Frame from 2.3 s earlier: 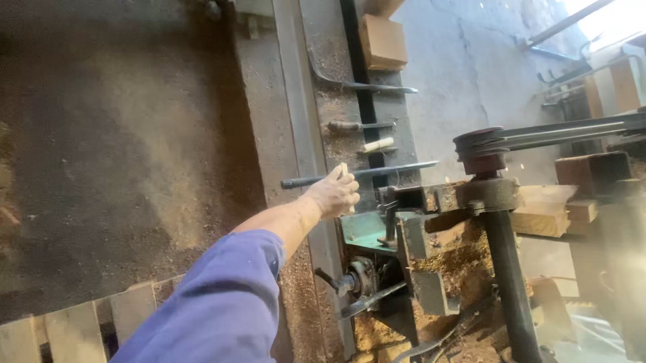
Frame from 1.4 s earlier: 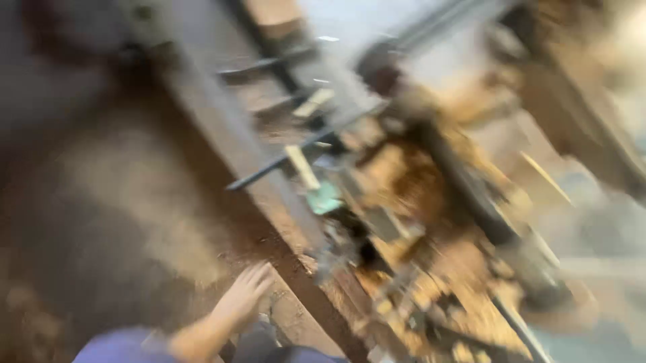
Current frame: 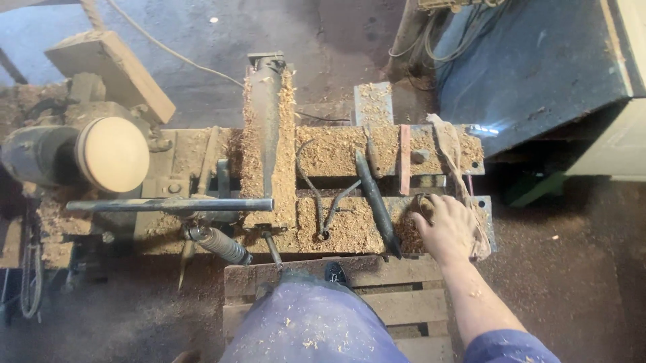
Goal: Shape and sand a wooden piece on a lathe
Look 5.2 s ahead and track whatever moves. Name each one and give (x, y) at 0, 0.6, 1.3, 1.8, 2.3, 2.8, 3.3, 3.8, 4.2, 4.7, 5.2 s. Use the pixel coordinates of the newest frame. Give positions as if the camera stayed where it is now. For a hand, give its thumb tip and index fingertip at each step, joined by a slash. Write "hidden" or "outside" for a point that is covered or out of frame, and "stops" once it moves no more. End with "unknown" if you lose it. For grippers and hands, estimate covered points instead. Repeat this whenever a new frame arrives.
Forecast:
reddish sandpaper strip: (405, 159) (321, 195) (118, 280) (55, 170) (62, 164) (68, 162) (65, 159) (62, 156) (64, 162) (95, 175) (113, 193)
right hand: (413, 215)/(433, 196) (425, 177)/(405, 166) (131, 237)/(148, 245) outside/(37, 140) (11, 134)/(37, 134) (19, 135)/(45, 130) (28, 136)/(50, 132) (18, 131)/(39, 129) (34, 135)/(53, 129) (58, 154)/(88, 125) (82, 174)/(109, 125)

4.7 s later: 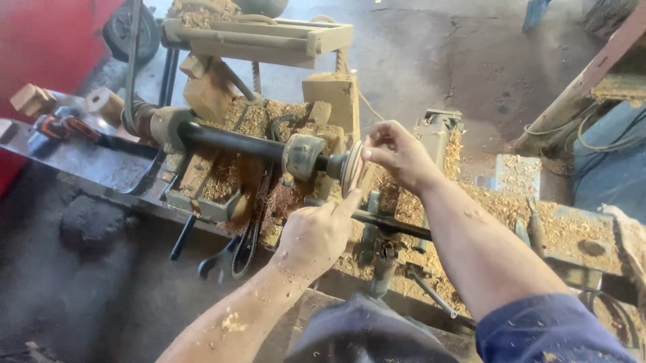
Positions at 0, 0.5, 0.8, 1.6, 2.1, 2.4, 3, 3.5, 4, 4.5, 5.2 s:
reddish sandpaper strip: (361, 179) (359, 197) (354, 199) (347, 213) (348, 211) (350, 205) (352, 203) (349, 205) (351, 206) (355, 198) (360, 189)
left hand: (344, 216)/(361, 190) (342, 234)/(356, 218) (344, 236)/(353, 222) (343, 248)/(351, 243) (343, 249)/(344, 252) (342, 241)/(352, 236) (339, 240)/(351, 235) (342, 241)/(354, 234) (349, 237)/(358, 235) (350, 228)/(353, 233) (353, 222)/(353, 223)
right hand: (356, 157)/(370, 139) (353, 176)/(364, 141) (355, 179)/(369, 145) (349, 197)/(351, 157) (354, 188)/(363, 140) (356, 180)/(365, 134) (357, 178)/(364, 132) (356, 180)/(369, 138) (356, 188)/(361, 161) (357, 183)/(366, 165) (360, 171)/(369, 153)

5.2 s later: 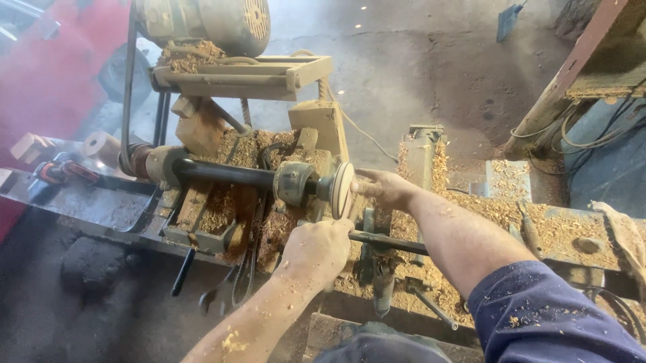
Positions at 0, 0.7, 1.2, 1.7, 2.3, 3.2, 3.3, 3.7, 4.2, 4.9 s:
reddish sandpaper strip: (348, 205) (350, 189) (348, 189) (350, 188) (347, 210) (346, 215) (347, 215) (344, 216) (351, 215) (346, 218)
left hand: (343, 237)/(344, 239) (347, 227)/(354, 216) (341, 225)/(345, 217) (346, 227)/(354, 214) (339, 240)/(344, 239) (336, 243)/(341, 244) (335, 245)/(340, 245) (330, 251)/(332, 250) (341, 255)/(336, 253) (335, 244)/(342, 246)
right hand: (347, 188)/(356, 170) (349, 173)/(355, 147) (347, 170)/(353, 143) (347, 176)/(355, 146) (345, 195)/(358, 167) (345, 204)/(354, 188) (343, 203)/(352, 186) (341, 203)/(353, 194) (359, 218)/(359, 205) (354, 232)/(349, 210)

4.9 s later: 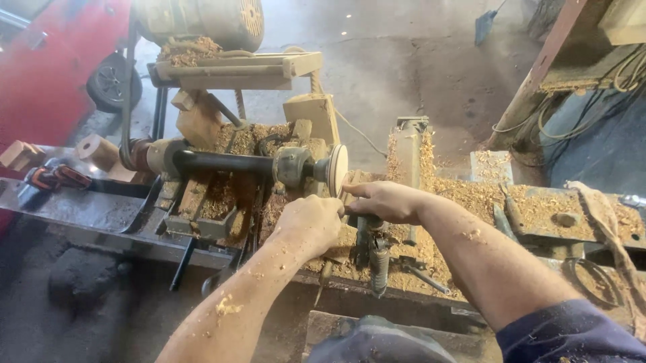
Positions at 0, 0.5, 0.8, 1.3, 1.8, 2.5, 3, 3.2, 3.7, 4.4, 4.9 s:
reddish sandpaper strip: (341, 193) (345, 193) (349, 190) (350, 190) (347, 196) (339, 210) (340, 203) (340, 198) (340, 199) (343, 198) (346, 193)
left hand: (332, 217)/(338, 221) (339, 209)/(344, 217) (340, 209)/(348, 218) (341, 210)/(347, 220) (336, 219)/(342, 220) (335, 245)/(340, 242) (338, 230)/(342, 229) (338, 225)/(340, 226) (341, 227)/(345, 224) (337, 219)/(349, 224) (336, 222)/(347, 224)
right hand: (349, 203)/(344, 187) (346, 218)/(347, 186) (346, 219)/(350, 187) (350, 218)/(351, 186) (351, 238)/(349, 190) (347, 254)/(343, 196) (342, 249)/(342, 187) (347, 242)/(343, 181) (349, 247)/(344, 181) (345, 244)/(343, 191) (348, 238)/(345, 186)

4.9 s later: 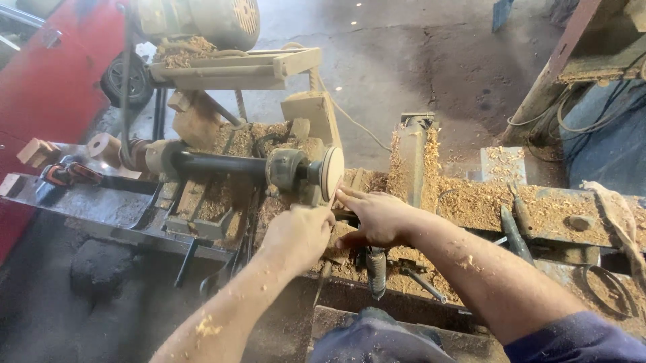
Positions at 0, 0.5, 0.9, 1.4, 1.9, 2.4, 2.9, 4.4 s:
reddish sandpaper strip: (334, 198) (331, 208) (330, 211) (339, 195) (331, 175) (324, 181) (333, 178) (566, 263)
left hand: (324, 227)/(337, 228) (329, 241)/(333, 238) (316, 253)/(323, 240) (310, 250)/(305, 222) (303, 224)/(303, 199) (293, 224)/(290, 199) (304, 220)/(305, 198) (496, 327)/(497, 307)
right hand: (334, 245)/(334, 190) (332, 247)/(331, 185) (331, 254)/(323, 196) (320, 196)/(334, 171) (294, 183)/(311, 155) (289, 187)/(300, 161) (297, 182)/(308, 162) (577, 267)/(576, 265)

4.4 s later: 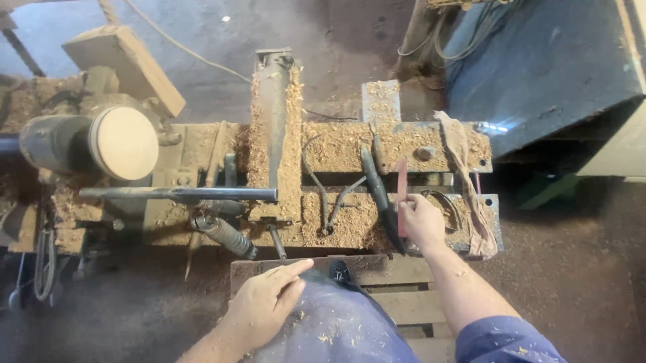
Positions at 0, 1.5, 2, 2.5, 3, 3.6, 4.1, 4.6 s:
small gray-brown abrasive pad: (424, 153) (424, 153) (424, 153) hidden hidden (402, 150) (213, 150) (158, 153)
left hand: (300, 284)/(310, 262) (301, 284)/(311, 279) (279, 292)/(288, 273) (216, 324)/(232, 303) (216, 316)/(233, 295) (213, 331)/(225, 310) (166, 341)/(186, 320) (143, 345)/(158, 329)
right hand: (401, 202)/(404, 199) (432, 251)/(456, 236) (431, 182)/(443, 160) (421, 161)/(420, 155) (373, 138)/(373, 127) (391, 154)/(399, 144) (182, 181)/(176, 157) (113, 182)/(107, 162)

